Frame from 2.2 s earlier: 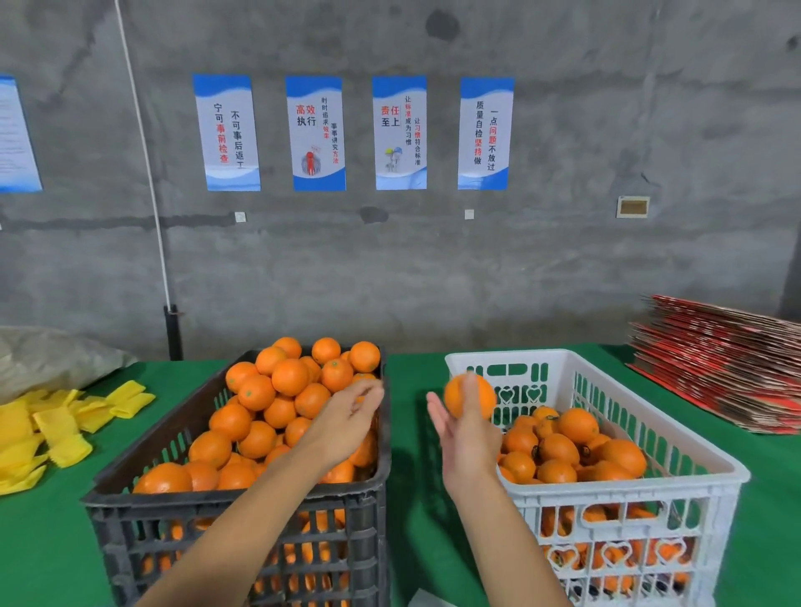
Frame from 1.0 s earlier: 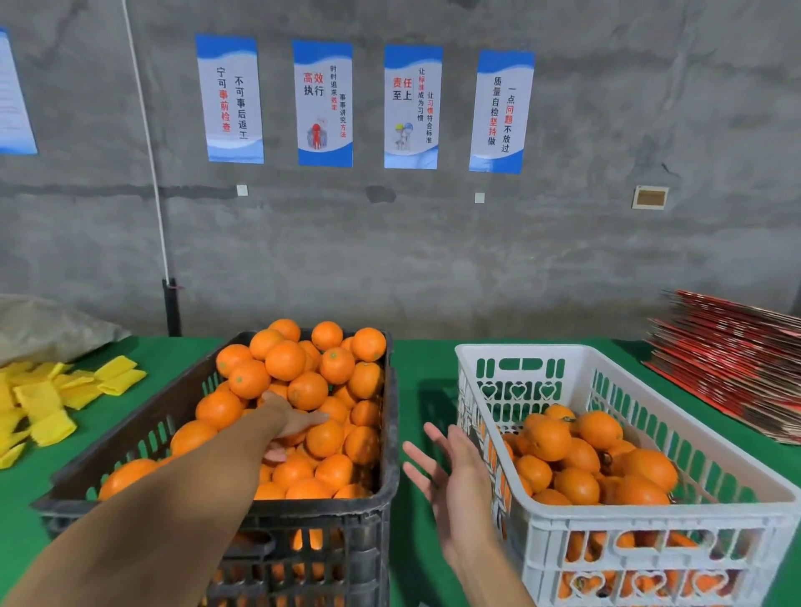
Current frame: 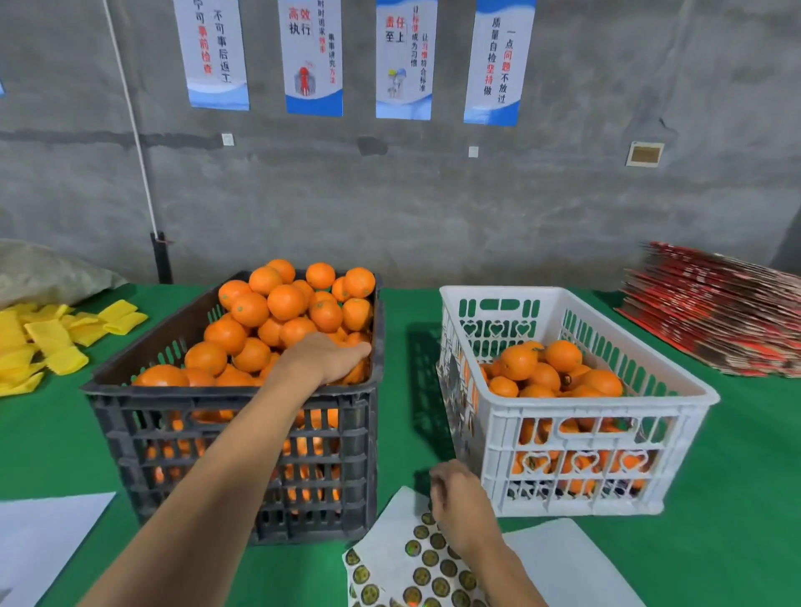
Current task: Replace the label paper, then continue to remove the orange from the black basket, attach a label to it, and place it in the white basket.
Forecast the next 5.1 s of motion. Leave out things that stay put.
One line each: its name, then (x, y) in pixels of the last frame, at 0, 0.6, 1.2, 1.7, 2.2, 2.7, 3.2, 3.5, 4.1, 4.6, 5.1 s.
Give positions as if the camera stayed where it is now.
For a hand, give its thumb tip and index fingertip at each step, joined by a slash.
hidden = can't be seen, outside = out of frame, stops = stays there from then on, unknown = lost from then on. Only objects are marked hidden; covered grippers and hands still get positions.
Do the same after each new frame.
orange: (350, 367) (352, 363) (349, 360) (358, 319) (401, 301) (509, 381) stops
orange: hidden hidden hidden hidden hidden hidden (328, 309) (351, 363) (348, 364) (350, 365) (349, 355)
sheet of round labels: (411, 551) (410, 565) (412, 567) (409, 501) (409, 501) (409, 501) (409, 501) (409, 501) (403, 534) (408, 537) (404, 508)
left hand: (369, 343)/(334, 370) (370, 340)/(327, 356) (370, 341)/(330, 360) (366, 297)/(344, 323) (399, 259)/(376, 317) (303, 313)/(311, 285) (323, 319)/(332, 292) (358, 379)/(360, 349) (355, 381)/(360, 355) (358, 382)/(360, 356) (370, 353)/(347, 333)
right hand: (438, 477)/(430, 485) (415, 514)/(432, 499) (433, 506)/(439, 527) (414, 301)/(411, 305) (374, 315)/(407, 278) (477, 314)/(469, 313) (426, 360)/(423, 354) (433, 474)/(417, 473) (405, 514)/(411, 504) (425, 516)/(420, 524) (432, 425)/(424, 426)

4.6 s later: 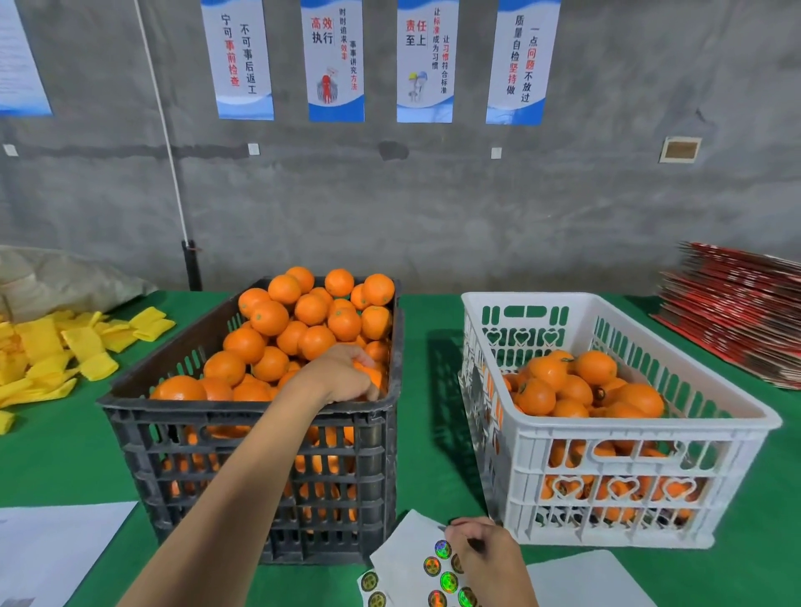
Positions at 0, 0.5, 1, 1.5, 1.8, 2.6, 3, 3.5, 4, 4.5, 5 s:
orange: (367, 377) (365, 367) (365, 351) (471, 336) (605, 405) stops
orange: hidden hidden hidden hidden hidden (351, 312) (366, 376) stops
sheet of round labels: (427, 569) (421, 544) (421, 544) (421, 544) (421, 544) (421, 544) (421, 544) outside outside (415, 597) (412, 590)
round label sticker: hidden (447, 445) (385, 326) hidden hidden hidden hidden hidden hidden hidden hidden
left hand: (375, 395)/(377, 367) (388, 365)/(364, 344) (386, 324)/(363, 334) (394, 316)/(396, 325) (368, 339)/(352, 317) (357, 331)/(341, 297) (373, 393)/(347, 371) (379, 391)/(346, 373) stops
right hand: (446, 539)/(441, 547) (453, 443)/(445, 444) (394, 324)/(383, 322) (484, 325)/(467, 336) (533, 329)/(528, 328) (465, 395)/(464, 384) (447, 500)/(431, 492) (411, 591)/(417, 556) (416, 573)/(409, 554) (424, 562)/(418, 552) outside/(429, 590)

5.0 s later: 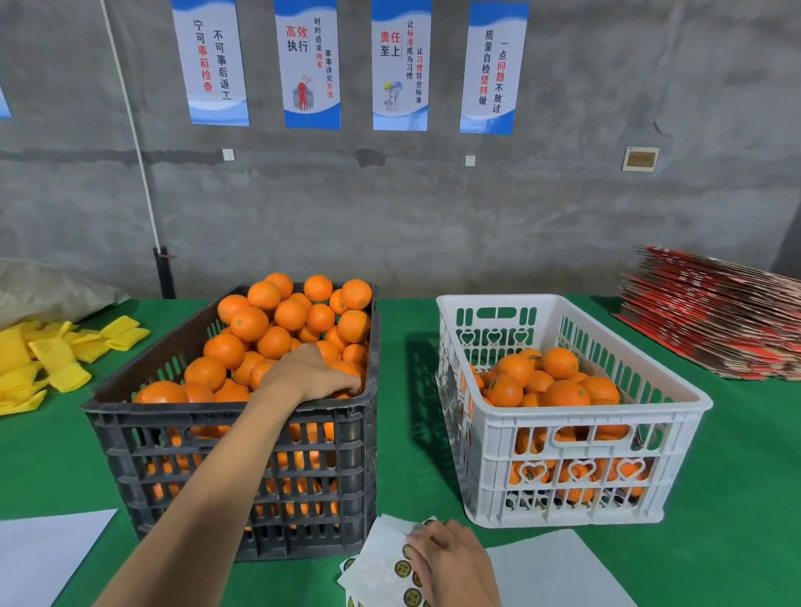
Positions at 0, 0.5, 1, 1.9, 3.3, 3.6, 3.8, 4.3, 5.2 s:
orange: (344, 377) (346, 376) (346, 375) (367, 328) (534, 398) stops
sheet of round labels: (390, 571) (392, 573) (394, 571) (415, 566) (415, 566) (415, 566) (415, 566) (415, 566) (400, 583)
left hand: (359, 386)/(326, 376) (362, 384)/(326, 373) (361, 386)/(326, 376) (363, 312)/(368, 336) unknown
right hand: (401, 597)/(408, 575) (416, 592)/(415, 573) (411, 561)/(419, 544) (382, 334)/(387, 331) (464, 347)/(456, 343) (428, 363)/(418, 361) (427, 378)/(417, 375) (416, 455)/(411, 449) (392, 585)/(394, 547)

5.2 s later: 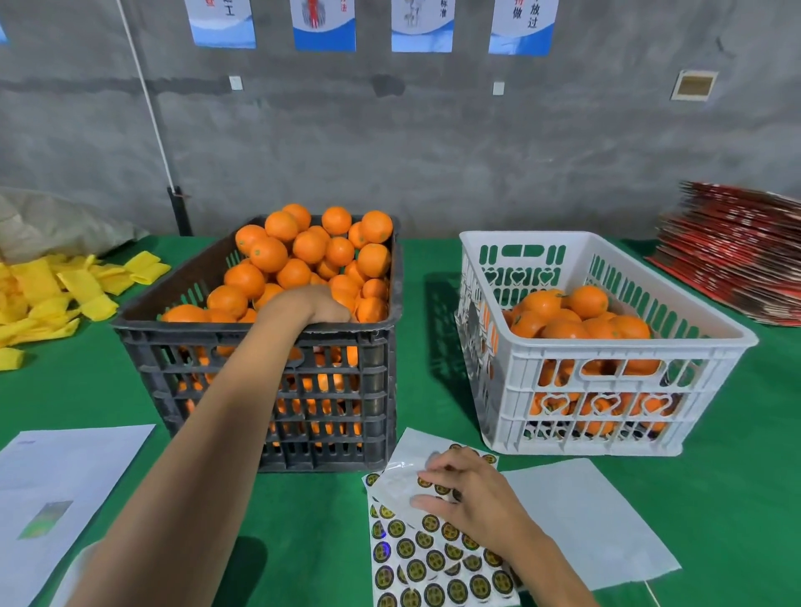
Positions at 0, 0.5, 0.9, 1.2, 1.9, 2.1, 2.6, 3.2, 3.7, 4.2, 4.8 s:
orange: hidden hidden hidden hidden (340, 314) (346, 306) (355, 252) (400, 259) (558, 309) hidden hidden
sheet of round labels: (423, 494) (423, 490) (428, 492) (425, 491) (425, 492) (425, 460) stops
round label sticker: (424, 481) (423, 481) (423, 482) (424, 481) (429, 430) (430, 415) (370, 252) (405, 269) hidden hidden hidden
left hand: (348, 325)/(325, 308) (351, 328)/(325, 308) (352, 327)/(327, 311) (354, 326)/(330, 315) (356, 323)/(332, 312) (366, 307)/(329, 292) (359, 242)/(365, 260) (390, 251)/(405, 248) (364, 332)/(349, 307) (341, 325)/(340, 289) (365, 316)/(358, 279)
right hand: (413, 497)/(415, 466) (423, 478)/(417, 476) (419, 485)/(415, 470) (425, 477)/(417, 467) (424, 478)/(422, 482) (433, 419)/(427, 424) (378, 247)/(374, 241) (397, 271)/(409, 247) (524, 247)/(517, 246) (464, 275)/(462, 270) (462, 333)/(454, 328)

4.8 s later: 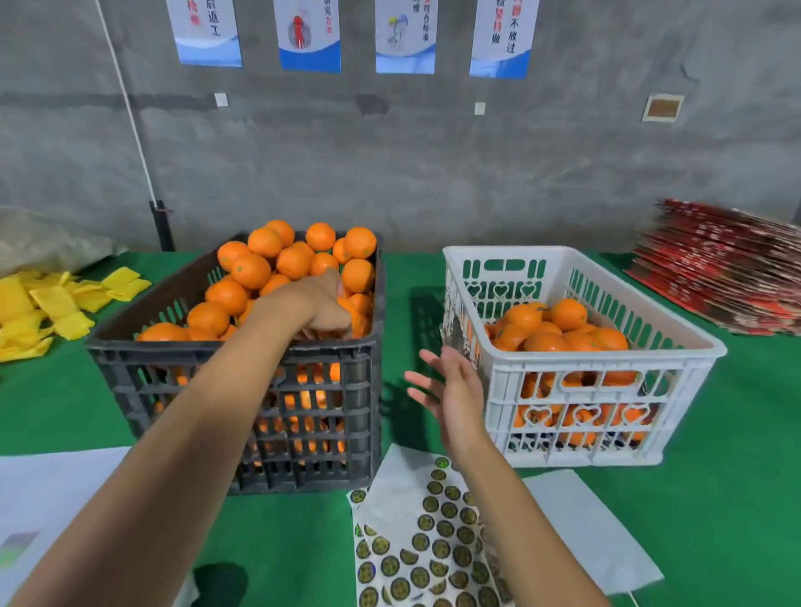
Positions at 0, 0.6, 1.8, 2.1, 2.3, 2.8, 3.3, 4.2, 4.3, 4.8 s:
orange: (345, 320) (353, 331) (352, 329) (350, 328) (350, 327) (349, 326) (349, 326) (351, 327) (348, 318) (351, 290)
sheet of round labels: (417, 508) (405, 523) (408, 532) (409, 534) (410, 527) (405, 526) (405, 524) (395, 503) stops
round label sticker: hidden hidden hidden hidden hidden hidden hidden (424, 445) (417, 387) (349, 273)
left hand: (347, 337)/(340, 300) (354, 353)/(341, 345) (357, 340)/(339, 325) (356, 340)/(335, 319) (355, 339)/(334, 316) (356, 340)/(333, 312) (357, 339)/(334, 314) (362, 340)/(335, 310) (366, 325)/(328, 295) (328, 255)/(343, 265)
right hand: (444, 353)/(436, 347) (428, 482)/(441, 479) (425, 490)/(424, 487) (423, 498)/(424, 480) (429, 489)/(427, 475) (439, 487)/(439, 495) (446, 507)/(436, 485) (420, 446)/(423, 452) (416, 388)/(413, 395) (348, 272)/(349, 279)

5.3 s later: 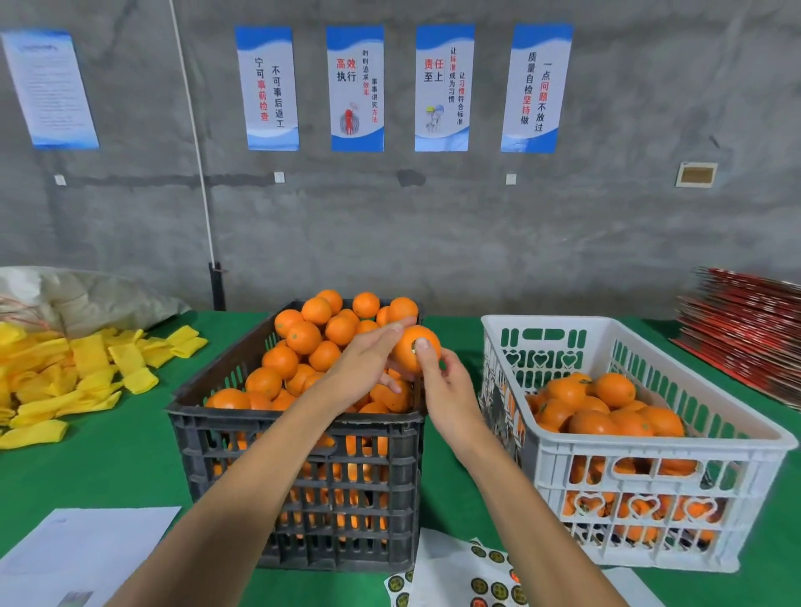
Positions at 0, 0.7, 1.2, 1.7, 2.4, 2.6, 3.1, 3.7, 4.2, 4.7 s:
orange: (417, 349) (610, 398) stops
orange: hidden (401, 341) (400, 343) (394, 366) (376, 373) (376, 374) (375, 372) (373, 372) (373, 372) (379, 376)
sheet of round labels: (461, 574) (461, 574) (461, 574) (461, 574) outside outside (455, 606) outside outside (454, 600)
left hand: (400, 325)/(416, 319) (399, 352)/(387, 320) (405, 358)/(390, 342) (407, 386)/(381, 336) (396, 398)/(363, 361) (395, 398)/(362, 362) (394, 392)/(360, 356) (395, 392)/(360, 357) (395, 392)/(358, 351) (399, 393)/(362, 357)
right hand: (423, 339)/(416, 345) (495, 354)/(491, 349) (475, 375)/(470, 371) (478, 423)/(472, 418) (470, 582)/(483, 573) (466, 564)/(480, 549) (475, 553)/(479, 573) (476, 554)/(477, 571) (484, 544)/(486, 562) (492, 515)/(494, 533)

